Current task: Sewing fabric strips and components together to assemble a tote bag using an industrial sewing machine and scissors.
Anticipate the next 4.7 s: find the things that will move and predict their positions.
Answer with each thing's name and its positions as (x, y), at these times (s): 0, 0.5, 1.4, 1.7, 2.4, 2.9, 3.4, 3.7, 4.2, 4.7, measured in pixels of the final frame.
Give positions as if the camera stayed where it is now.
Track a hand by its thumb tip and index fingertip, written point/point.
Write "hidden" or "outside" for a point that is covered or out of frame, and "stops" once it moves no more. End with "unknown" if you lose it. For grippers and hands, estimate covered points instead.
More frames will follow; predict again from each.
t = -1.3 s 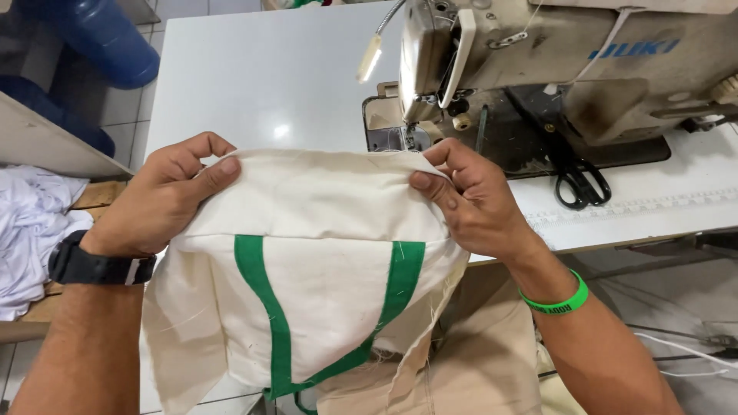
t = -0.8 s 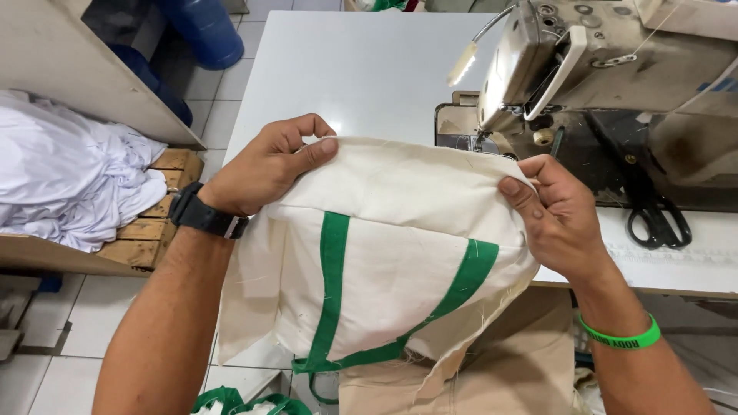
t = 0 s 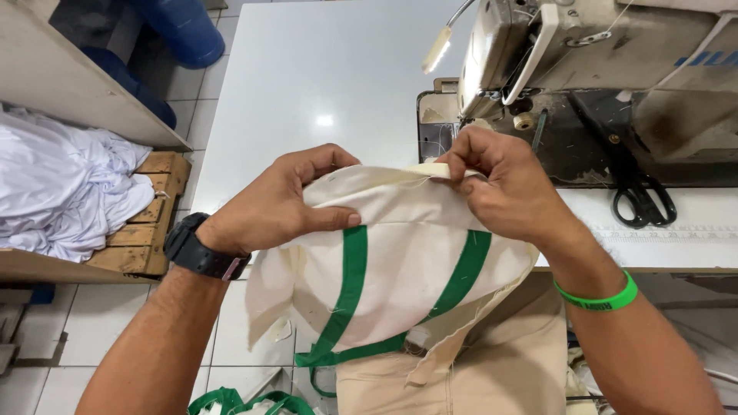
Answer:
cream tote bag with green straps: (386, 263) (401, 262) (422, 281) (408, 276) (367, 260) (461, 269) (449, 293) (461, 296) (470, 315) (476, 313)
left hand: (365, 223)/(369, 184) (372, 231)/(380, 188) (392, 260)/(402, 231) (382, 241)/(388, 221) (283, 213)/(287, 207) (463, 214)/(470, 215) (480, 251)/(486, 236) (476, 249)/(473, 226) (474, 309)/(493, 279) (468, 298)/(479, 272)
right hand: (453, 180)/(450, 177) (454, 185)/(459, 173) (442, 239)/(445, 215) (433, 244)/(438, 212) (524, 239)/(519, 230) (531, 218)/(524, 208) (502, 232)/(519, 219) (493, 262)/(499, 226) (490, 227)/(506, 239) (539, 274)/(564, 263)

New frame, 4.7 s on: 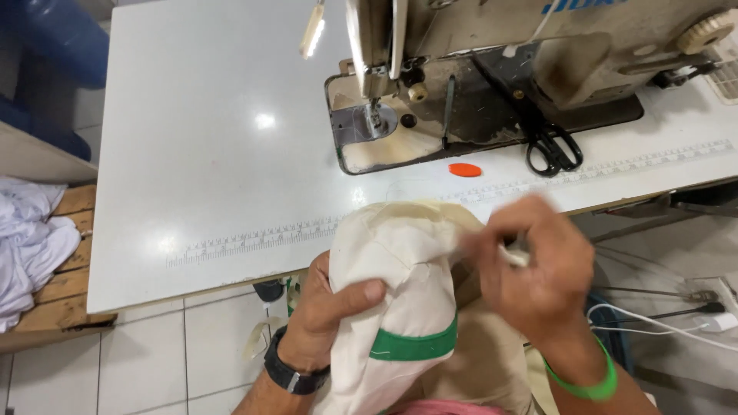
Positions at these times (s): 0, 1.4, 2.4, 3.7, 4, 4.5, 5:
cream tote bag with green straps: (394, 302) (390, 271) (362, 265) (373, 277) (391, 258) (393, 252) (187, 162)
left hand: (381, 289)/(395, 257) (330, 315)/(373, 271) (243, 349)/(290, 300) (315, 388)/(317, 321) (341, 373)/(341, 348) (291, 307)/(293, 321) (226, 145)/(196, 120)
right hand: (447, 249)/(471, 232) (450, 217)/(459, 237) (399, 318)/(365, 320) (406, 335)/(390, 343) (417, 308)/(402, 311) (384, 304)/(392, 264) (332, 231)/(306, 218)

